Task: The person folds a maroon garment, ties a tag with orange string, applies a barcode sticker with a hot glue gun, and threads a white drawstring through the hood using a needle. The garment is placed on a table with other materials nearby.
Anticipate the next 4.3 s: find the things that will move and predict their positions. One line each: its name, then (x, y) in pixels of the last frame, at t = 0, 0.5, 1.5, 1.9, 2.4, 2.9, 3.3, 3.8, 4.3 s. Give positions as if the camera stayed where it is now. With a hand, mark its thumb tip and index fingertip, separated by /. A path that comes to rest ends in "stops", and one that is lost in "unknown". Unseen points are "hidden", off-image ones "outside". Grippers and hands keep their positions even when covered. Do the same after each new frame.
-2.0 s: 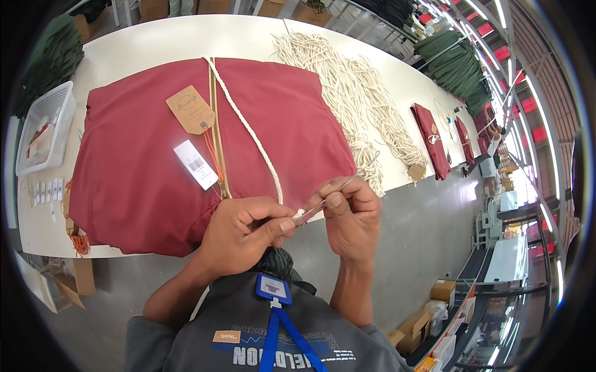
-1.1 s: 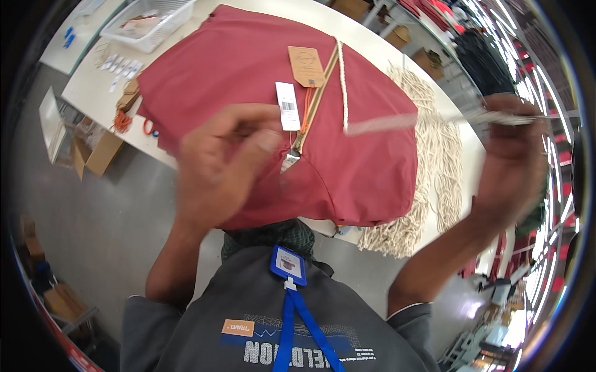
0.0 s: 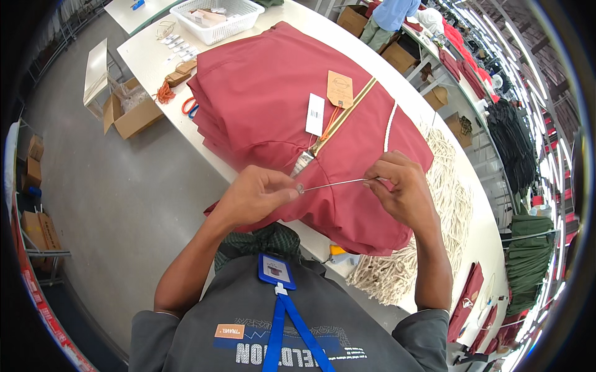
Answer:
maroon zip hoodie: (312, 144) (311, 144) (317, 138) stops
white drawstring: (387, 138) (389, 136) (388, 137) (379, 143) (378, 142) (375, 141) (389, 131) (397, 127) (373, 137)
long metal threading needle: (336, 183) (338, 182) (323, 187) hidden hidden hidden hidden hidden hidden
left hand: (295, 193)/(296, 191) (296, 194)/(296, 192) (303, 193)/(299, 194) (288, 190)/(291, 186) (286, 187)/(289, 185) (289, 185)/(293, 183) (251, 195)/(254, 190) (255, 188)/(258, 186) (264, 206)/(266, 203)
right hand: (371, 183)/(373, 179) (375, 179)/(378, 175) (337, 189)/(338, 181) (308, 189)/(310, 184) (301, 189)/(300, 182) (301, 189)/(296, 178) (317, 177)/(315, 164) (338, 172)/(332, 157) (299, 197)/(295, 184)

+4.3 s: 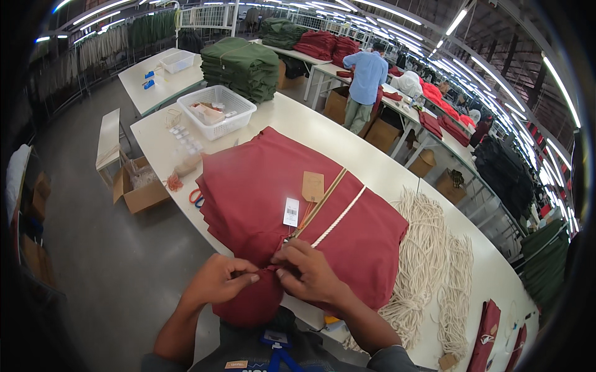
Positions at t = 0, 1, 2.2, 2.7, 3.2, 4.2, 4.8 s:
maroon zip hoodie: (298, 226) (301, 229) (307, 229) (308, 227) (307, 228) (314, 229) (315, 229)
white drawstring: (335, 221) (337, 224) (357, 202) (348, 213) stops
left hand: (255, 277)/(258, 276) (264, 272)/(265, 271) (207, 280)/(207, 280) (240, 294)/(242, 288) (249, 305)/(249, 299) (263, 282)/(273, 247) (237, 271)/(250, 268)
right hand: (281, 270)/(277, 260) (279, 266)/(278, 258) (322, 239)/(322, 218) (282, 295)/(283, 285) (280, 304)/(283, 298) (269, 292)/(276, 281) (277, 288)/(284, 277)

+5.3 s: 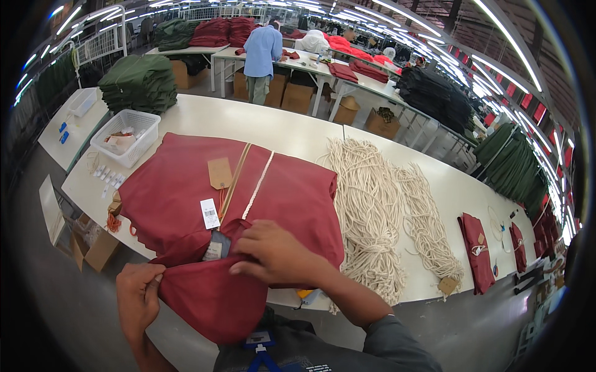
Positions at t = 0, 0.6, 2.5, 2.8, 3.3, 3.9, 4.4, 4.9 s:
maroon zip hoodie: (223, 216) (221, 218) (204, 214) (207, 214) (211, 214) (212, 213) (210, 208) (208, 210)
white drawstring: (257, 190) (254, 191) (238, 193) (241, 194) (248, 195) (248, 194) (245, 193) (244, 194)
left hand: (161, 277)/(164, 272) (186, 285)/(188, 278) (193, 299)/(192, 290) (184, 276)/(189, 271) (198, 283)/(203, 280) (193, 260)/(199, 259) (192, 262)/(197, 260) (188, 255)/(196, 258)
right hand: (232, 270)/(240, 260) (200, 287)/(213, 279) (197, 302)/(207, 303) (205, 299)/(214, 299) (205, 286)/(212, 279) (214, 284)/(219, 282) (220, 283)/(225, 285) (221, 296)/(228, 297)

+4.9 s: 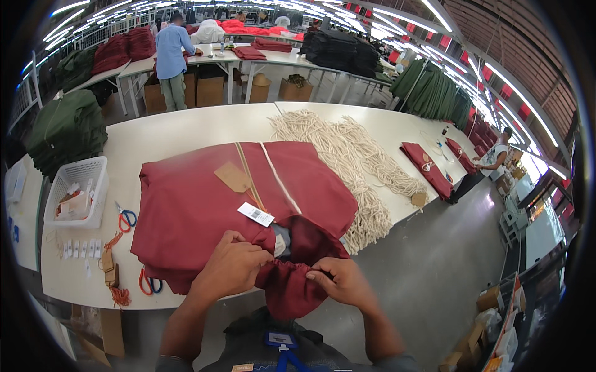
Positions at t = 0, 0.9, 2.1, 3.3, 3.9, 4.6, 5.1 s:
maroon zip hoodie: (251, 214) (248, 215) (284, 204) (289, 210) (283, 211) (275, 221) (270, 220)
white drawstring: (280, 183) (278, 190) (302, 172) (299, 184) (295, 186) (289, 190) (287, 191)
left hand: (259, 264)/(267, 262) (232, 256)/(241, 255) (268, 332)/(235, 325) (318, 265)/(316, 259) (299, 264)/(302, 257) (297, 252)/(298, 246) (278, 244)/(282, 235)
right hand: (309, 275)/(312, 273) (302, 283)/(312, 280) (292, 209)/(301, 219) (354, 266)/(356, 255) (331, 266)/(332, 260) (327, 252)/(330, 249) (320, 245)/(320, 242)

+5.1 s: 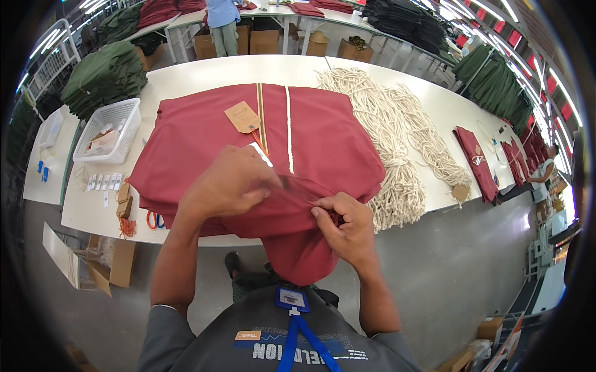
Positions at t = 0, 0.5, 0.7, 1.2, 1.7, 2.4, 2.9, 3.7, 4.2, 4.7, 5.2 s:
maroon zip hoodie: (263, 166) (259, 164) (256, 165) (253, 163) (254, 164) (258, 162) (255, 159) (255, 159) (254, 156) stops
long metal threading needle: hidden hidden hidden hidden (245, 172) (242, 161) (251, 167) (248, 185) (242, 190) (247, 181) (246, 185)
left hand: (267, 195)/(274, 186) (278, 199)/(280, 191) (278, 197)/(280, 189) (278, 196)/(282, 187) (250, 171)/(252, 172) (238, 150)/(234, 156) (239, 151)/(234, 154) (272, 209)/(279, 192) stops
right hand: (317, 209)/(318, 205) (305, 206)/(309, 200) (301, 207)/(301, 196) (295, 204)/(295, 196) (287, 204)/(292, 201) (288, 208)/(295, 200) (282, 203)/(288, 197) (285, 209)/(283, 204) (291, 191)/(289, 186) (285, 205)/(285, 195) (287, 203)/(286, 196)

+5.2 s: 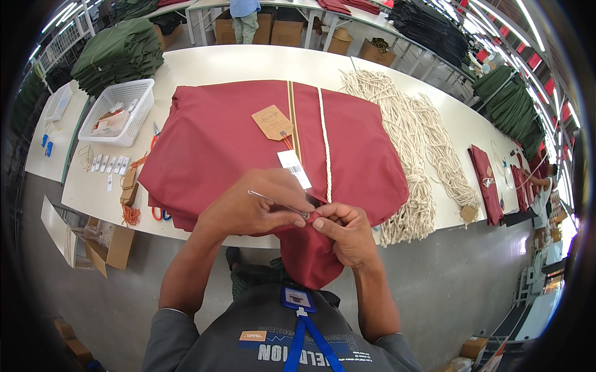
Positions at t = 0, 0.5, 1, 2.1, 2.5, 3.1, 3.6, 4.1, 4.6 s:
maroon zip hoodie: (284, 165) (284, 164) (282, 165) (296, 182) (294, 190) (273, 199) (282, 182) (279, 186) (280, 186)
white drawstring: (327, 149) (326, 148) (326, 144) (259, 153) (334, 171) (315, 182) (323, 155) (315, 174) (255, 187)
long metal threading needle: (277, 203) (277, 204) (272, 187) (243, 137) (234, 119) (234, 119) (234, 119) (234, 119) hidden
left hand: (299, 225)/(309, 210) (304, 223)/(308, 208) (303, 217)/(305, 203) (210, 79)/(213, 89) (302, 305)/(333, 277) (265, 333)/(253, 316) (239, 333)/(238, 324) (300, 334)/(291, 341) (311, 329)/(307, 336)
right hand: (314, 221)/(313, 213) (312, 215)/(311, 209) (314, 215)/(328, 183) (365, 291)/(385, 286) (333, 342)/(350, 312) (265, 320)/(300, 310) (287, 229)/(294, 224) (319, 113)/(311, 114) (242, 135)/(235, 137)

